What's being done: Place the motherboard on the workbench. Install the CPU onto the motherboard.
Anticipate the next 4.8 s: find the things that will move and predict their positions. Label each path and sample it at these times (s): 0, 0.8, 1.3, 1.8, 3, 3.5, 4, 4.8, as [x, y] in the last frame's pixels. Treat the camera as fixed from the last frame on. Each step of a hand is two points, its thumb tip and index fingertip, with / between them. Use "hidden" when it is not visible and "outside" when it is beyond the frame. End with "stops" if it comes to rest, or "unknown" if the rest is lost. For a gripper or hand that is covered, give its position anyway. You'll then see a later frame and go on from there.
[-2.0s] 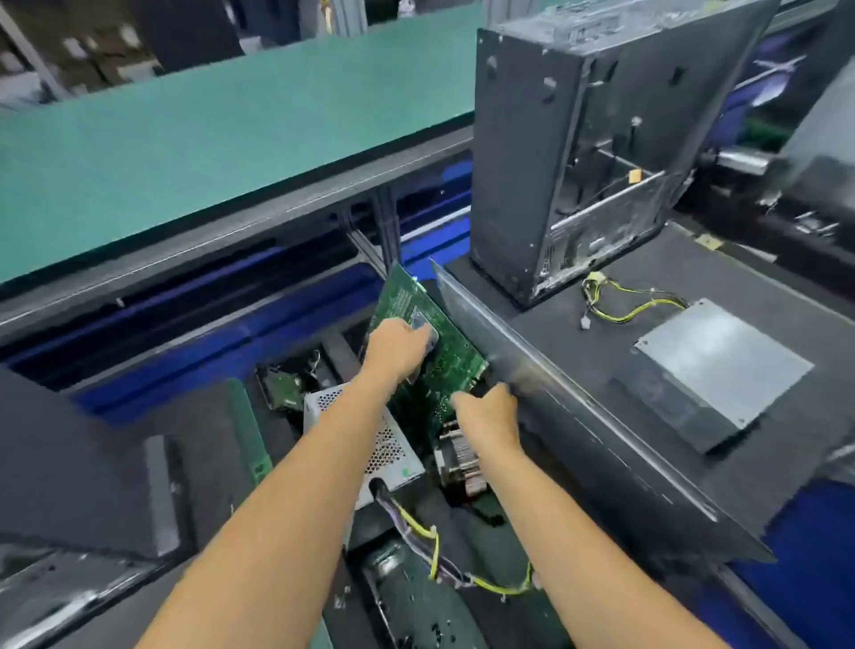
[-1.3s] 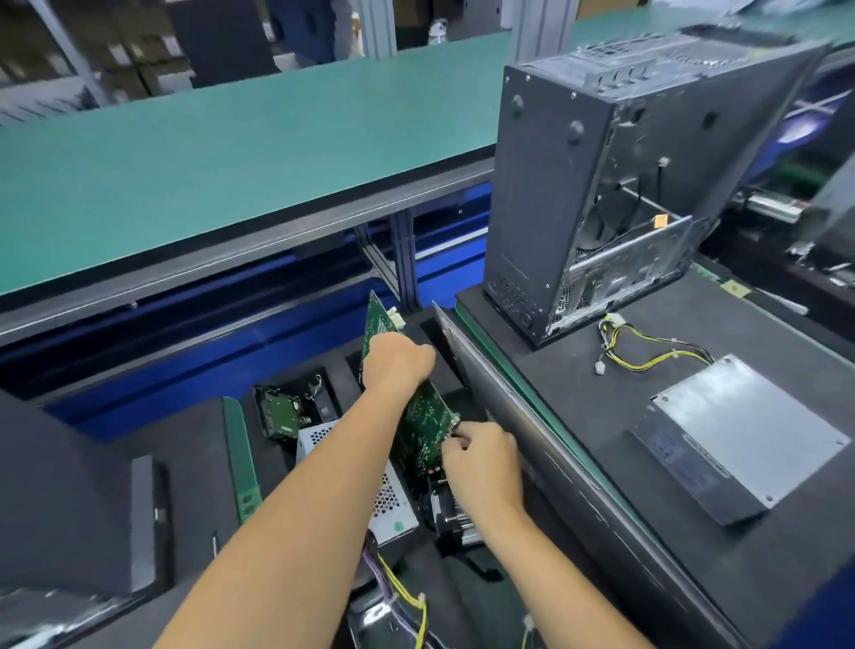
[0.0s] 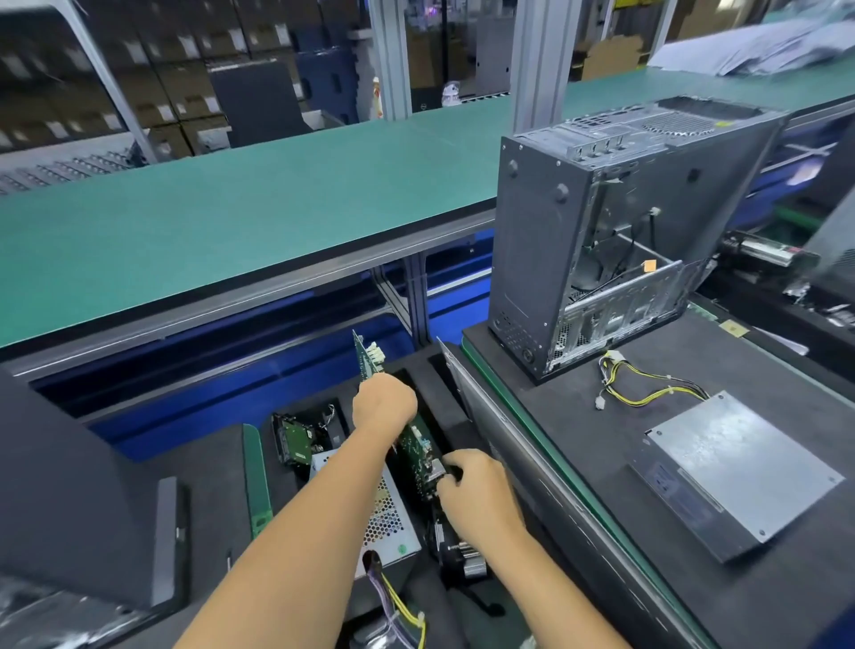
green motherboard: [405, 426] [312, 391] [285, 512] outside outside outside outside outside
left hand: [389, 401]/[392, 404] [218, 385]/[229, 388] [19, 635]/[88, 603] outside outside outside outside outside
right hand: [453, 467]/[445, 456] [418, 396]/[416, 400] [398, 512]/[381, 514] outside outside outside outside outside

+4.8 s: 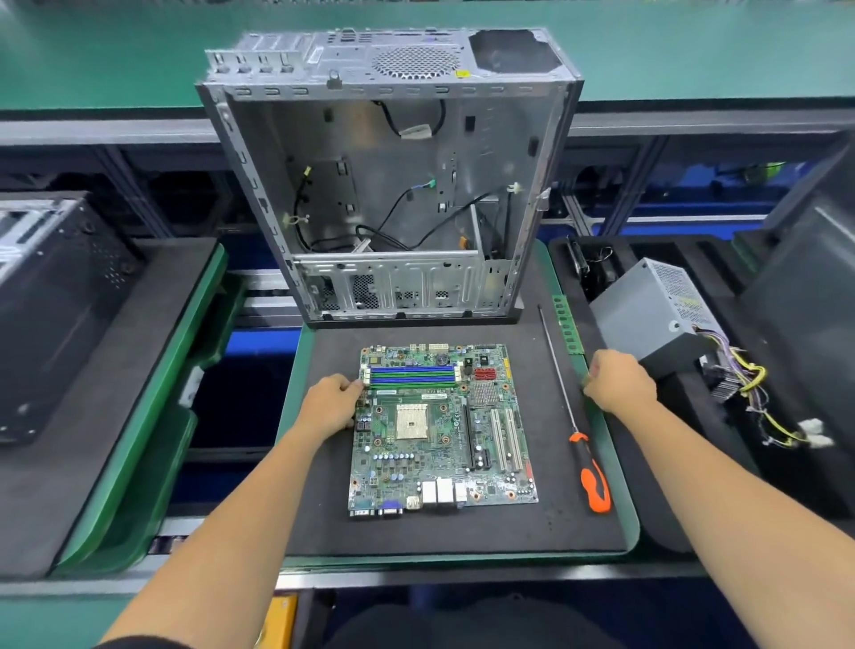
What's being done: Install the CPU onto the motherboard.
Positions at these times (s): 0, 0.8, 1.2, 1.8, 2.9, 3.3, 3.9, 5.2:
square CPU chip: hidden [436, 407] hidden hidden hidden hidden hidden [451, 352]
left hand: [357, 378]/[350, 399] [420, 429]/[418, 399] [423, 430]/[432, 414] [424, 428]/[436, 417] [413, 431]/[420, 397] [413, 426]/[421, 396] [412, 434]/[423, 396] [400, 373]/[412, 375]
right hand: [595, 377]/[600, 373] [438, 421]/[438, 399] [442, 409]/[443, 409] [458, 417]/[454, 420] [421, 433]/[427, 424] [414, 434]/[425, 418] [424, 398]/[431, 386] [452, 338]/[424, 341]

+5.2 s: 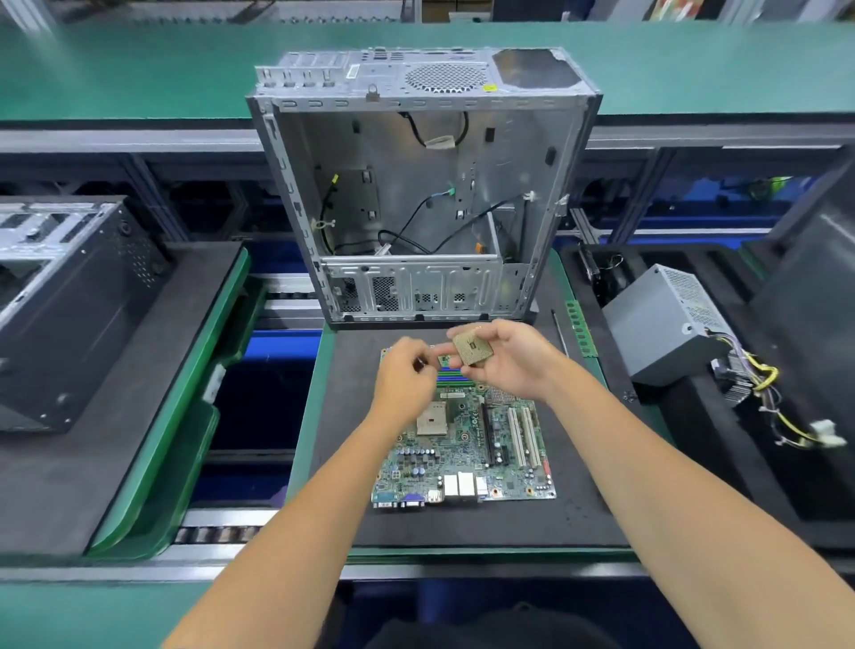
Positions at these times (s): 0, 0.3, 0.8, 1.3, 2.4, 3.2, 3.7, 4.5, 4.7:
square CPU chip: [472, 348] [442, 311] [430, 315] [431, 318] [430, 413] [422, 420] [430, 416] stops
left hand: [423, 367]/[435, 368] [408, 310]/[423, 313] [418, 304]/[423, 303] [421, 303]/[424, 306] [391, 372]/[399, 389] [408, 424]/[412, 408] [432, 416]/[414, 403] [440, 434]/[431, 398] [441, 430]/[432, 398]
right hand: [474, 333]/[448, 336] [444, 302]/[433, 296] [428, 304]/[419, 293] [431, 303]/[408, 307] [432, 417]/[438, 414] [423, 425]/[423, 409] [423, 391]/[426, 378] [445, 382]/[451, 391] [449, 382]/[453, 389]

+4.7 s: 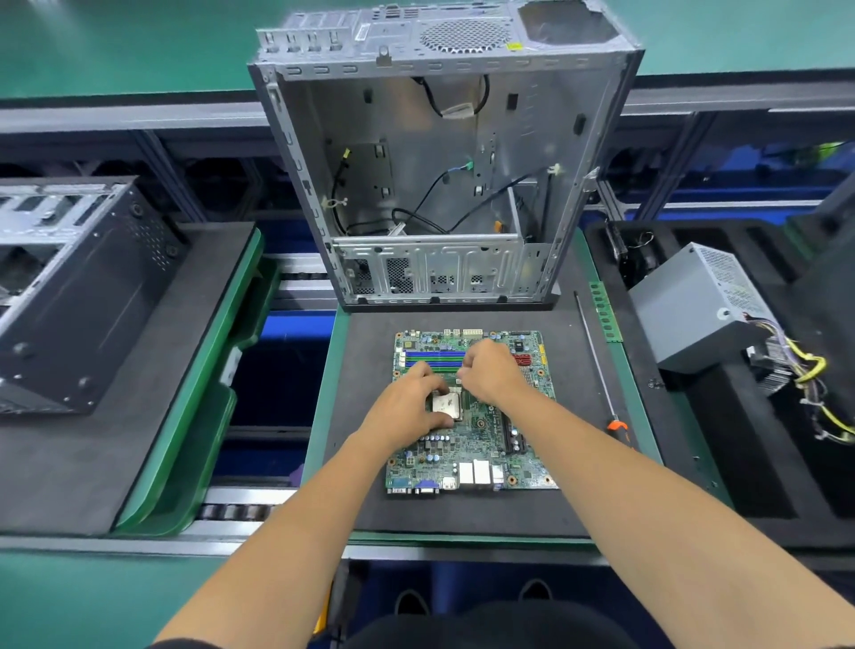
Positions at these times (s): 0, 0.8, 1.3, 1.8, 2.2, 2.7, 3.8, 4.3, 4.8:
left hand: [456, 418]/[447, 385] [457, 415]/[447, 386] [451, 418]/[440, 392] [457, 417]/[441, 392] [453, 419]/[439, 396] [455, 401]/[441, 387] [453, 401]/[435, 386] [432, 401]/[434, 389] [451, 404]/[436, 389]
right hand: [464, 368]/[469, 375] [466, 370]/[474, 380] [461, 368]/[468, 379] [462, 369]/[469, 379] [464, 370]/[469, 379] [465, 370]/[469, 380] [454, 407]/[464, 401] [457, 423]/[473, 411] [460, 418]/[468, 415]

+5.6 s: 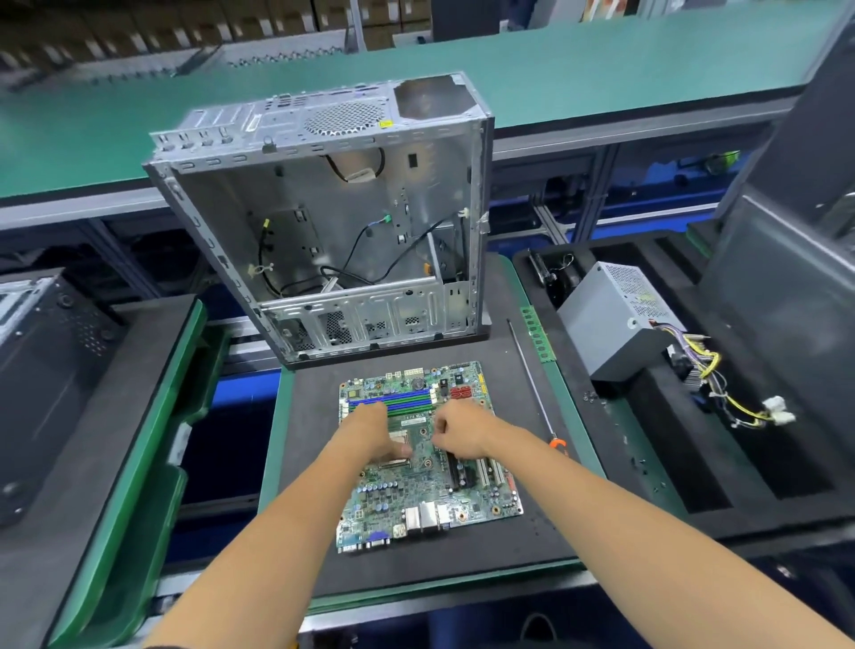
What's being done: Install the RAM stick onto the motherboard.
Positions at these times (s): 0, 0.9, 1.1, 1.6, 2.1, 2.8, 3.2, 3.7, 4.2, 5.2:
green RAM stick: [537, 333] [538, 323] [537, 322] [537, 325] [534, 328] [409, 367] [373, 348] [377, 369] [374, 386] [380, 386]
left hand: [414, 446]/[378, 420] [426, 389]/[421, 394] [435, 377]/[431, 385] [445, 378]/[438, 389] [453, 359]/[448, 373] [379, 340]/[385, 346] [355, 345]/[360, 332] [338, 389]/[342, 389] [352, 387]/[351, 386] [357, 389]/[356, 394]
right hand: [436, 433]/[442, 441] [542, 341]/[551, 332] [539, 336]/[547, 332] [536, 338]/[547, 339] [543, 329]/[549, 327] [423, 355]/[414, 364] [391, 354]/[388, 353] [386, 365]/[383, 363] [383, 380]/[380, 379] [413, 382]/[402, 383]

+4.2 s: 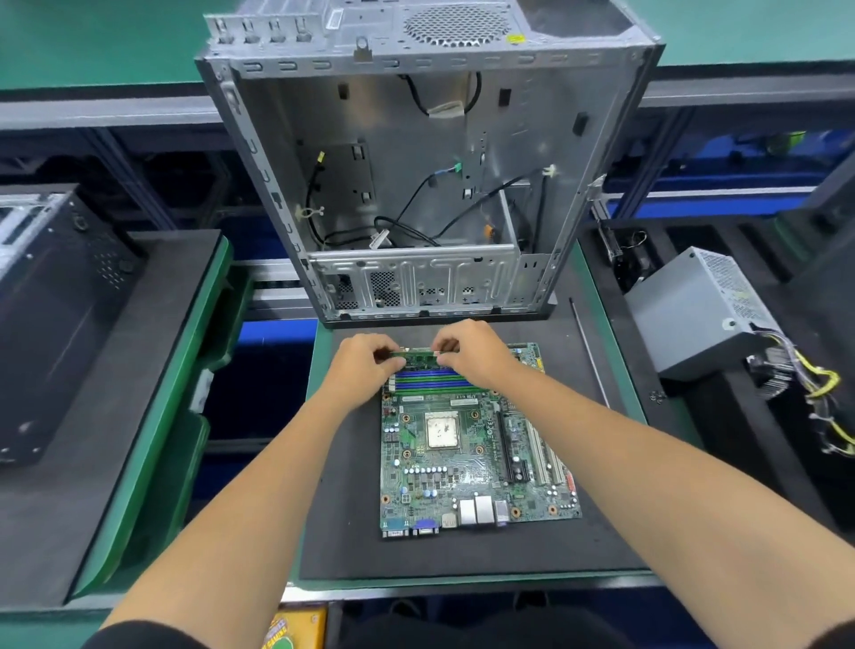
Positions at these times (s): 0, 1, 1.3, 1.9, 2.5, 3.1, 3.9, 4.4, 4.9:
green RAM stick: [426, 360] [431, 360] [430, 359] [430, 362] [443, 361] [446, 361] [445, 361] stops
right hand: [438, 355]/[434, 353] [469, 361]/[457, 360] [464, 361]/[454, 357] [460, 361]/[451, 357] [478, 348]/[472, 342] [493, 359]/[487, 358] [479, 350]/[474, 355] [476, 342]/[469, 349] [478, 345]/[467, 349]

